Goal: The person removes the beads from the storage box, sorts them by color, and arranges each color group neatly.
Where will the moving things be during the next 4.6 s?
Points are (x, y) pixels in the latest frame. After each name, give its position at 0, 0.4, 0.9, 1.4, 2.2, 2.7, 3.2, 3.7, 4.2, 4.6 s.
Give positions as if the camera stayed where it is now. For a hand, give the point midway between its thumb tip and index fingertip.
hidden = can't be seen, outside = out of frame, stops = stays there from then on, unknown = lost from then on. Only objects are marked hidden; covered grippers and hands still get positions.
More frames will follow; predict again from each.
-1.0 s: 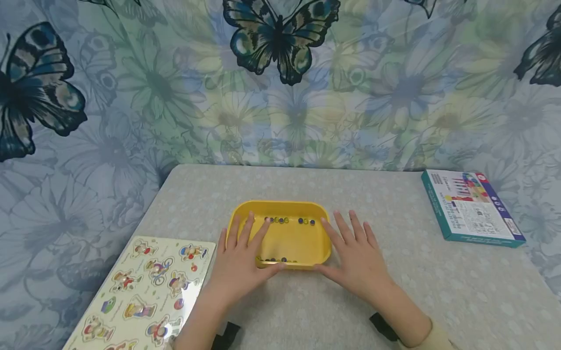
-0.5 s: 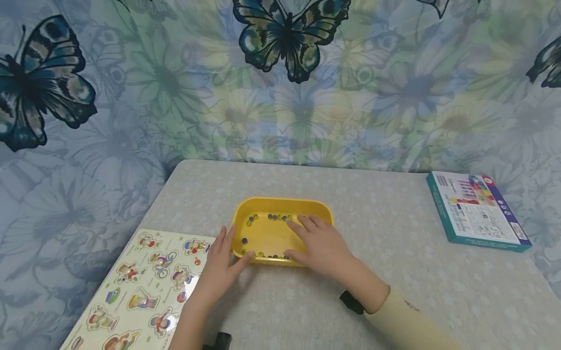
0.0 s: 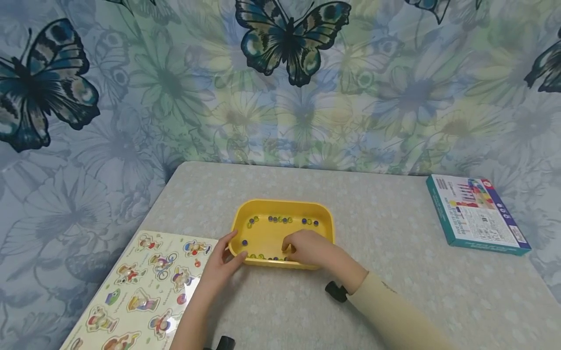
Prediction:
blue glass bead: hidden hidden hidden (329, 219) (351, 230) stops
right hand: (277, 256) (279, 260) (279, 258) (322, 220) (345, 230) (340, 220) (296, 233) (273, 259) (281, 261) (287, 257)

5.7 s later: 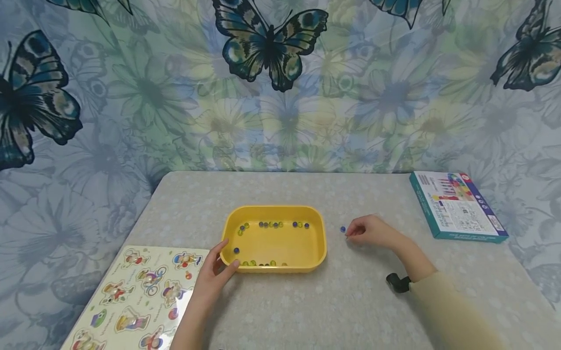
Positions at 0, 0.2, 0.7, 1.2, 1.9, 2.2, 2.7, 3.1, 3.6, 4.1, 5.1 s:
yellow-green glass bead: hidden hidden hidden hidden hidden hidden (274, 259) (308, 238) (352, 235) (354, 244) (353, 245)
right hand: (341, 239) (336, 243) (335, 245) (310, 231) (263, 264) (261, 265) (268, 258) (301, 239) (344, 237) (347, 245) (321, 235)

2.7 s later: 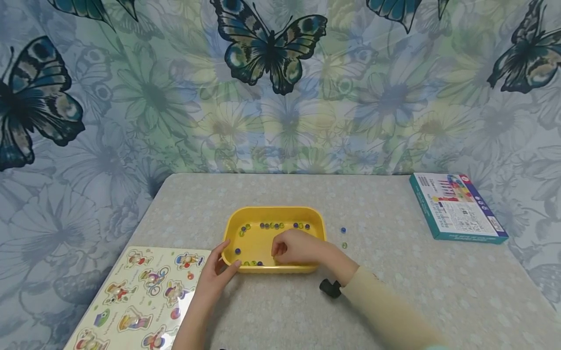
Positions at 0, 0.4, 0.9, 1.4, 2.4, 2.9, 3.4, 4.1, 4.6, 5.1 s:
yellow-green glass bead: (274, 259) (308, 238) (352, 235) (354, 244) stops
yellow-green glass bead: hidden hidden hidden hidden hidden hidden hidden hidden (289, 247) (353, 236)
right hand: (269, 258) (301, 239) (344, 237) (348, 246) (321, 235) (284, 260) (284, 264) (267, 266) (282, 251) (344, 238)

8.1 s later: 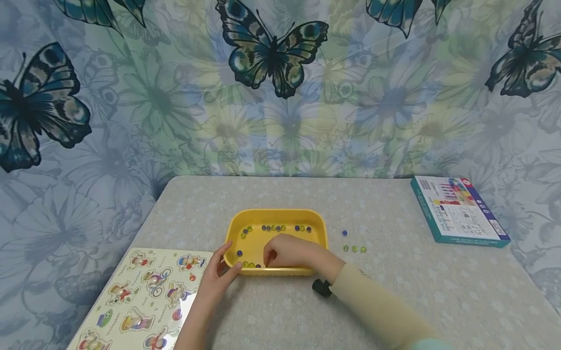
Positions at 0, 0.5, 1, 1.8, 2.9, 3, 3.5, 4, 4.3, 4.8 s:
blue glass bead: (266, 264) (300, 240) (349, 228) (352, 233) hidden hidden (353, 234) stops
blue glass bead: (258, 265) (258, 265) (258, 265) (258, 265) (258, 265) (258, 265) (258, 265) (262, 261) (265, 258) (270, 254)
right hand: (261, 265) (293, 243) (342, 230) (344, 234) (300, 237) (292, 242) (265, 264) (256, 268) (252, 268) (264, 255)

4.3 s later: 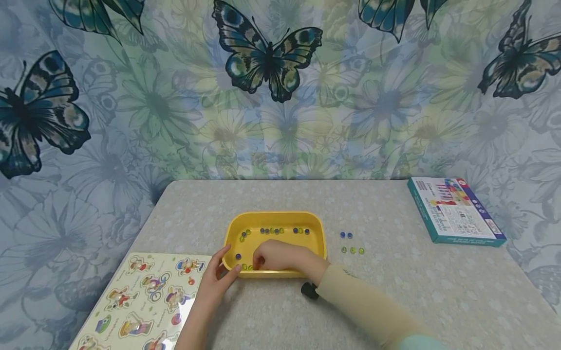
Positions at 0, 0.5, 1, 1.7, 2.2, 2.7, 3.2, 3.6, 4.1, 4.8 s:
blue glass bead: (264, 261) (268, 256) (322, 226) (358, 234) stops
right hand: (250, 270) (263, 257) (314, 229) (352, 235) (350, 236) (345, 227) (312, 234) (281, 253) (261, 268) (251, 271)

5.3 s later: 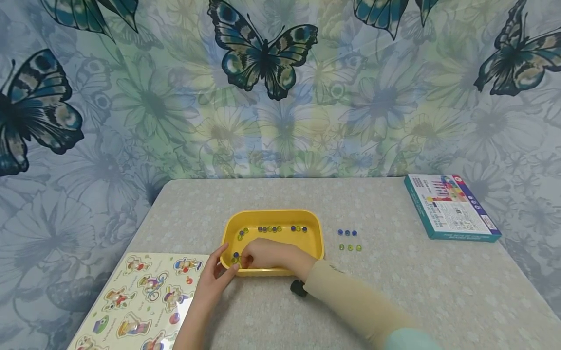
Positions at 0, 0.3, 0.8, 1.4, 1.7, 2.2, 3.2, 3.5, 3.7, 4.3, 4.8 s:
blue glass bead: hidden hidden (269, 249) (347, 225) (363, 230) stops
right hand: (239, 269) (240, 268) (262, 252) (339, 227) (356, 230) (356, 234) (325, 224) (301, 234) (286, 244) (252, 267) (237, 267)

